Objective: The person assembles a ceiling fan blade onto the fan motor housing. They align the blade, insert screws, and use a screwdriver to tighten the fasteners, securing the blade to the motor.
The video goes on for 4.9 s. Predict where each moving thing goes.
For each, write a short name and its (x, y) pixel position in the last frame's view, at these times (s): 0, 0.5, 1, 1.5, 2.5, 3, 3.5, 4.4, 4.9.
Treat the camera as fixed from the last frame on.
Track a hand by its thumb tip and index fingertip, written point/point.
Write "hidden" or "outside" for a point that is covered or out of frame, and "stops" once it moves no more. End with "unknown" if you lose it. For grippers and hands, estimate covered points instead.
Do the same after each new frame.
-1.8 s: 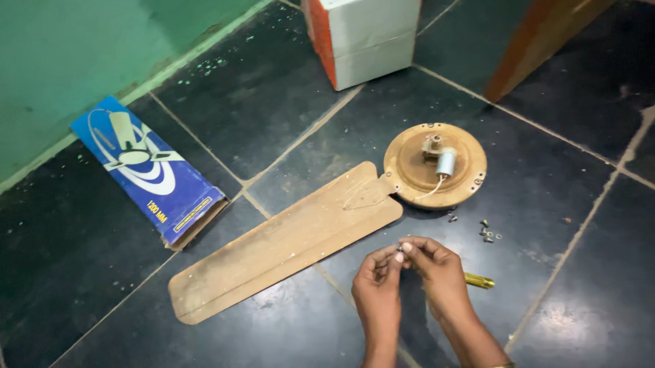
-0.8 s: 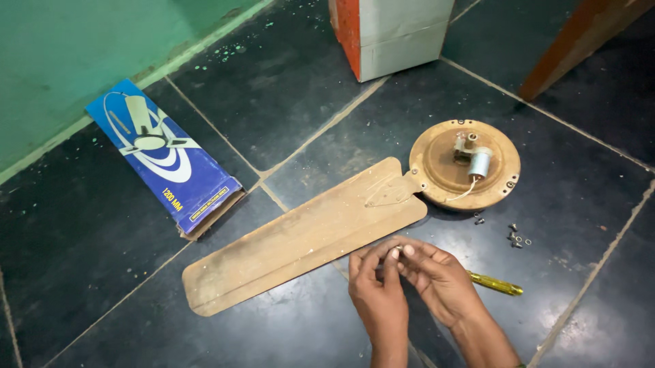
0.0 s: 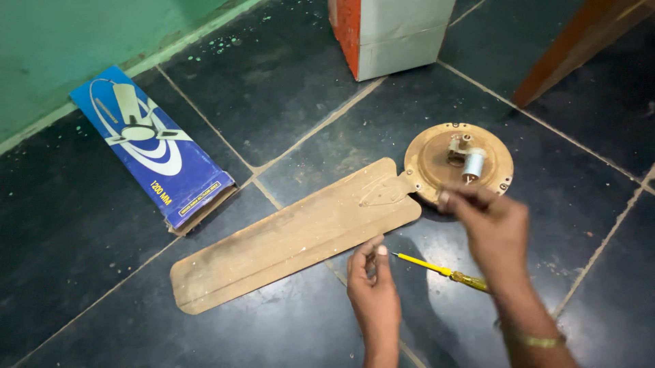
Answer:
small metal screw with washer: (407, 215) (416, 185) hidden hidden hidden hidden (419, 184) hidden hidden
left hand: (382, 250)/(379, 239) (391, 255)/(377, 240) stops
right hand: (447, 198)/(445, 185) (426, 185)/(418, 179) (420, 189)/(416, 185) (417, 189)/(416, 188) (414, 187)/(423, 185) (407, 183)/(424, 182) (427, 186)/(421, 181) (421, 191)/(420, 183) (421, 191)/(419, 183)

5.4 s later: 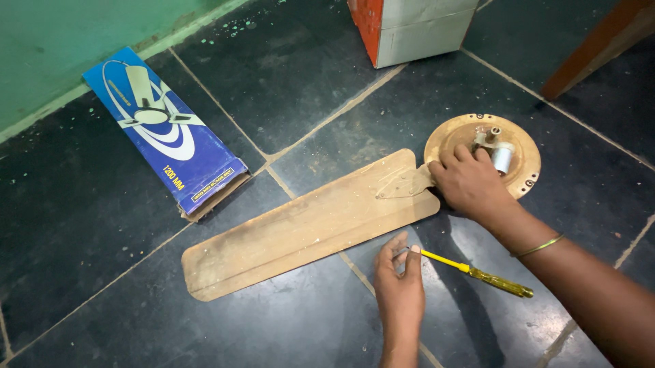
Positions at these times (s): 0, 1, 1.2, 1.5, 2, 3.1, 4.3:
yellow screwdriver: (468, 269) (468, 269) (468, 269) (469, 271) (512, 257) outside (542, 104)
left hand: (417, 249)/(404, 234) (415, 248)/(404, 234) (415, 248)/(403, 234) (414, 248)/(402, 234) (408, 247)/(397, 234) (371, 247)/(362, 234) (448, 185)/(435, 169)
right hand: (440, 180)/(441, 172) (431, 169)/(453, 171) (461, 187)/(468, 179) (479, 285)/(476, 265) (523, 269)/(524, 252) outside (545, 105)/(547, 82)

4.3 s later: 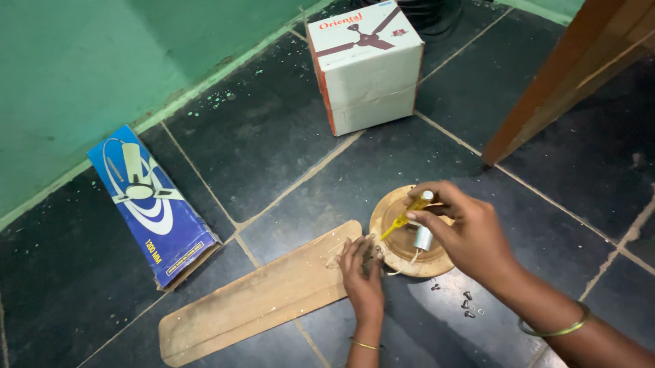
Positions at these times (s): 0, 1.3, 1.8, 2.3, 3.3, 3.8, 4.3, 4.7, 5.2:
yellow screwdriver: (401, 220) (392, 236) (388, 239) (387, 239) (376, 242) hidden hidden hidden (392, 245)
left hand: (380, 256)/(368, 241) (378, 257)/(374, 246) (378, 257)/(375, 246) (379, 257)/(374, 246) (378, 258)/(375, 248) (384, 258)/(370, 247) (386, 253)/(368, 239) (379, 241)/(377, 233) (386, 256)/(374, 236)
right hand: (412, 214)/(414, 193) (401, 236)/(401, 215) (399, 240)/(395, 216) (394, 246)/(390, 223) (380, 253)/(374, 231) (363, 244)/(386, 228) (358, 233)/(391, 227) (382, 238)/(382, 226) (397, 233)/(393, 222)

